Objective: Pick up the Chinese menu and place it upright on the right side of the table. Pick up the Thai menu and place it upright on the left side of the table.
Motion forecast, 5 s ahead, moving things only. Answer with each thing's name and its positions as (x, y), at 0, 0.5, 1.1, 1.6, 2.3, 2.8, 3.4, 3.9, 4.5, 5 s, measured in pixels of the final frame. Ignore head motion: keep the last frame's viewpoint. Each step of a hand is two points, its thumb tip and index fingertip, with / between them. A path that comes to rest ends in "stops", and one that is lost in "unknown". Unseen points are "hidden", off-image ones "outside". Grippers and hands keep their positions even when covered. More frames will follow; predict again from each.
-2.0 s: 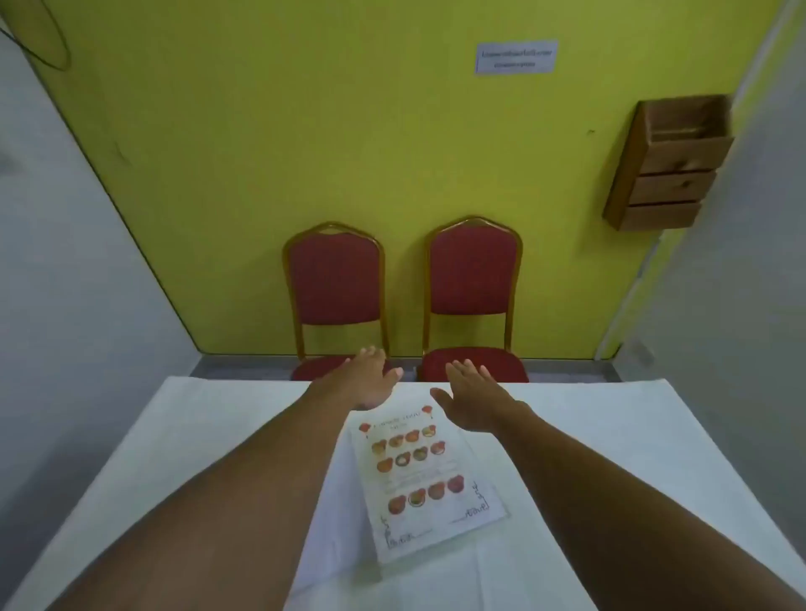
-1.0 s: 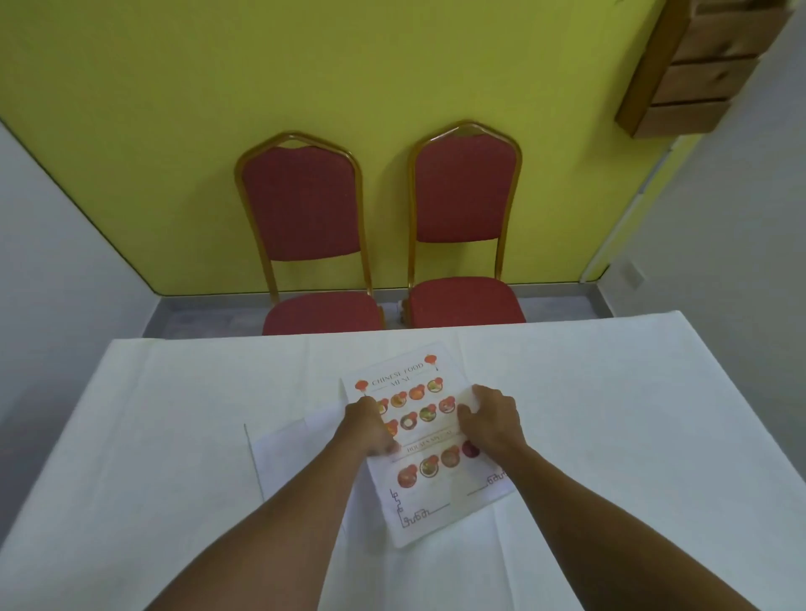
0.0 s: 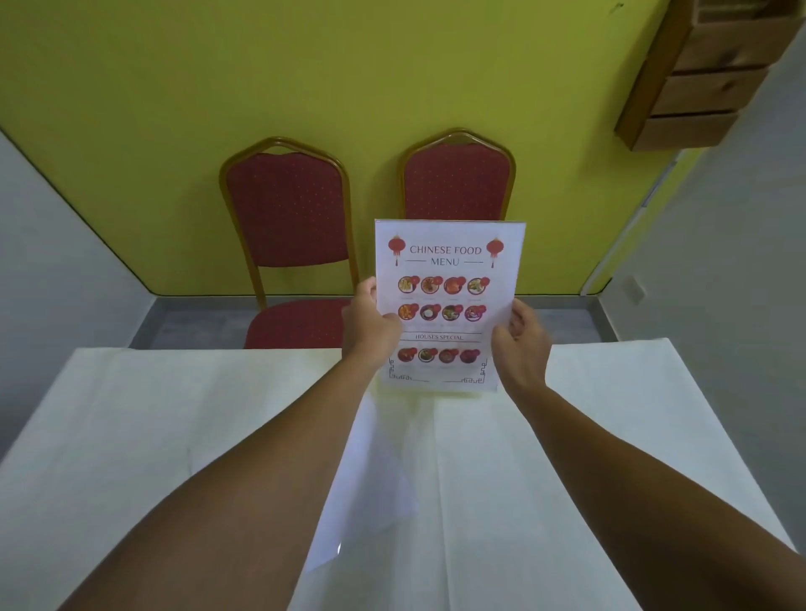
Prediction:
Thai menu in acrylic stand: (346, 491) (346, 491) (346, 491) (346, 491) (346, 491) (346, 491) (323, 459) (293, 387) (288, 343) (298, 314)
left hand: (388, 321)/(380, 282) (391, 336)/(389, 305) (399, 364)/(395, 322) (407, 374)/(382, 326) (344, 449)/(333, 409) (322, 529)/(298, 472) (305, 519)/(289, 453) (253, 423)/(259, 400) (192, 340)/(210, 351) (191, 310)/(209, 315)
right hand: (501, 332)/(502, 301) (493, 352)/(488, 315) (488, 362)/(493, 329) (484, 365)/(521, 327) (401, 453)/(413, 404) (362, 475)/(378, 433) (376, 417)/(372, 422) (352, 358)/(350, 355) (311, 338)/(318, 352) (353, 314)/(336, 331)

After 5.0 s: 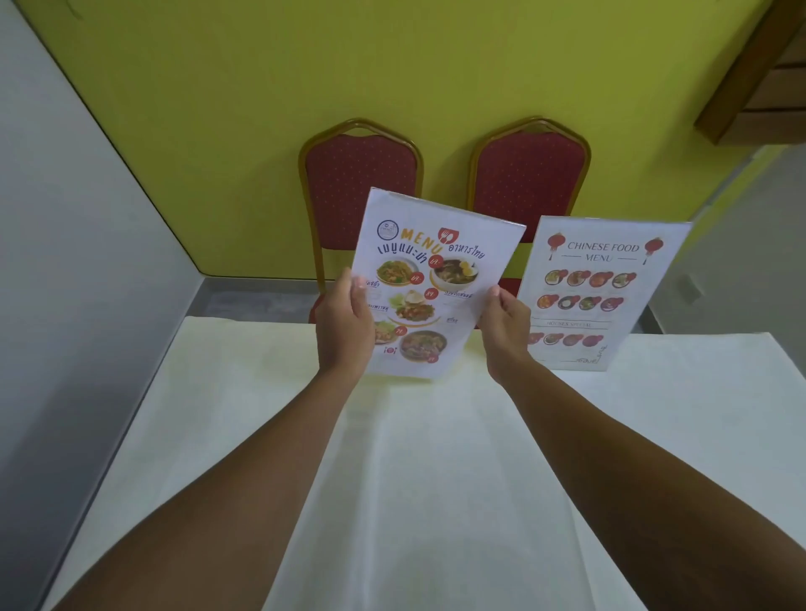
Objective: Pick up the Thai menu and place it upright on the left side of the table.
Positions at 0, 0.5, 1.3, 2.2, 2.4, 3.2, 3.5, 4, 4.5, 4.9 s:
Thai menu in acrylic stand: (422, 290) (433, 301) (433, 299) (433, 299) (433, 300) (433, 300) (433, 300) (387, 281) (265, 277) (243, 285)
left hand: (358, 277)/(365, 283) (371, 319)/(365, 282) (382, 335)/(356, 281) (382, 353)/(350, 306) (383, 356)/(359, 307) (395, 369)/(369, 314) (390, 349)/(352, 304) (347, 322)/(327, 296) (222, 332)/(210, 291) (205, 346)/(191, 297)
right hand: (495, 290)/(474, 306) (498, 299)/(480, 287) (484, 331)/(478, 306) (475, 341)/(476, 306) (470, 342)/(492, 302) (490, 359)/(495, 306) (470, 345)/(489, 291) (421, 332)/(433, 300) (300, 339)/(311, 289) (275, 358)/(288, 298)

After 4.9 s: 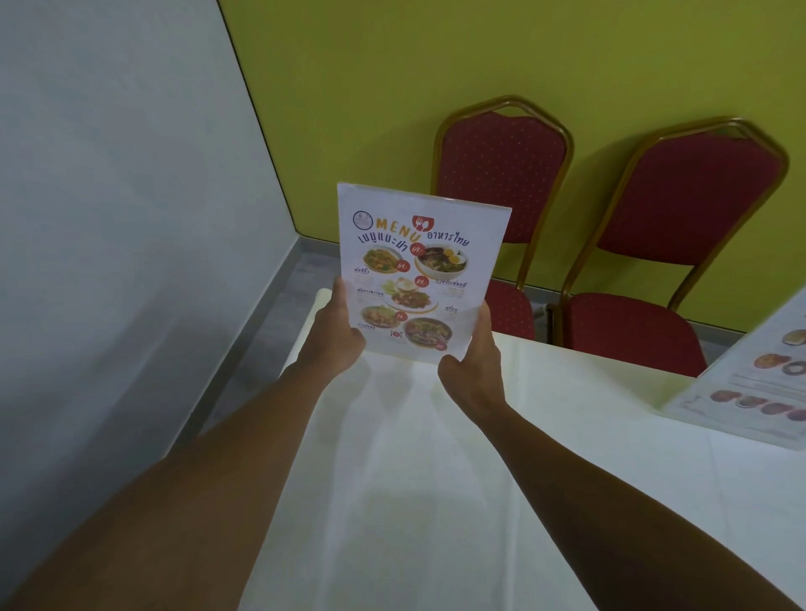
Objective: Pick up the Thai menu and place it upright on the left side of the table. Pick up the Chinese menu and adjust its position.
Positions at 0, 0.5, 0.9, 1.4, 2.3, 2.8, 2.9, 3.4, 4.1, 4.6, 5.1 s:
Chinese menu in acrylic stand: (774, 378) (774, 378) (774, 378) (774, 378) (774, 378) (774, 378) (774, 378) (779, 358) outside outside outside
Thai menu in acrylic stand: (414, 277) (401, 269) (398, 268) (396, 275) (396, 275) (396, 275) (396, 275) (396, 275) (396, 275) hidden hidden
left hand: (362, 333)/(355, 279) (350, 327)/(342, 280) (353, 330)/(338, 277) (355, 344)/(344, 289) (617, 415)/(605, 361) (742, 433)/(726, 369) (747, 429)/(724, 361) (751, 421)/(739, 357) outside outside outside
right hand: (441, 365)/(461, 300) (422, 365)/(450, 298) (420, 364)/(448, 296) (435, 378)/(472, 318) (690, 441)/(702, 396) outside outside outside outside outside outside

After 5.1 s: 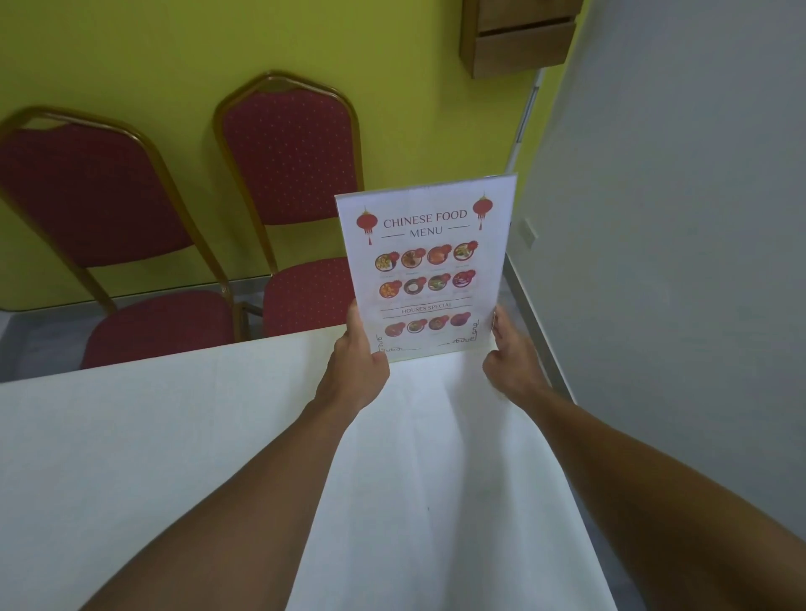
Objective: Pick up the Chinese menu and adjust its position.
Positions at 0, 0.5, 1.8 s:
left hand: (377, 357)/(360, 301) (390, 361)/(354, 299) (377, 344)/(342, 281)
right hand: (489, 362)/(478, 303) (491, 355)/(477, 311) (482, 325)/(506, 261)

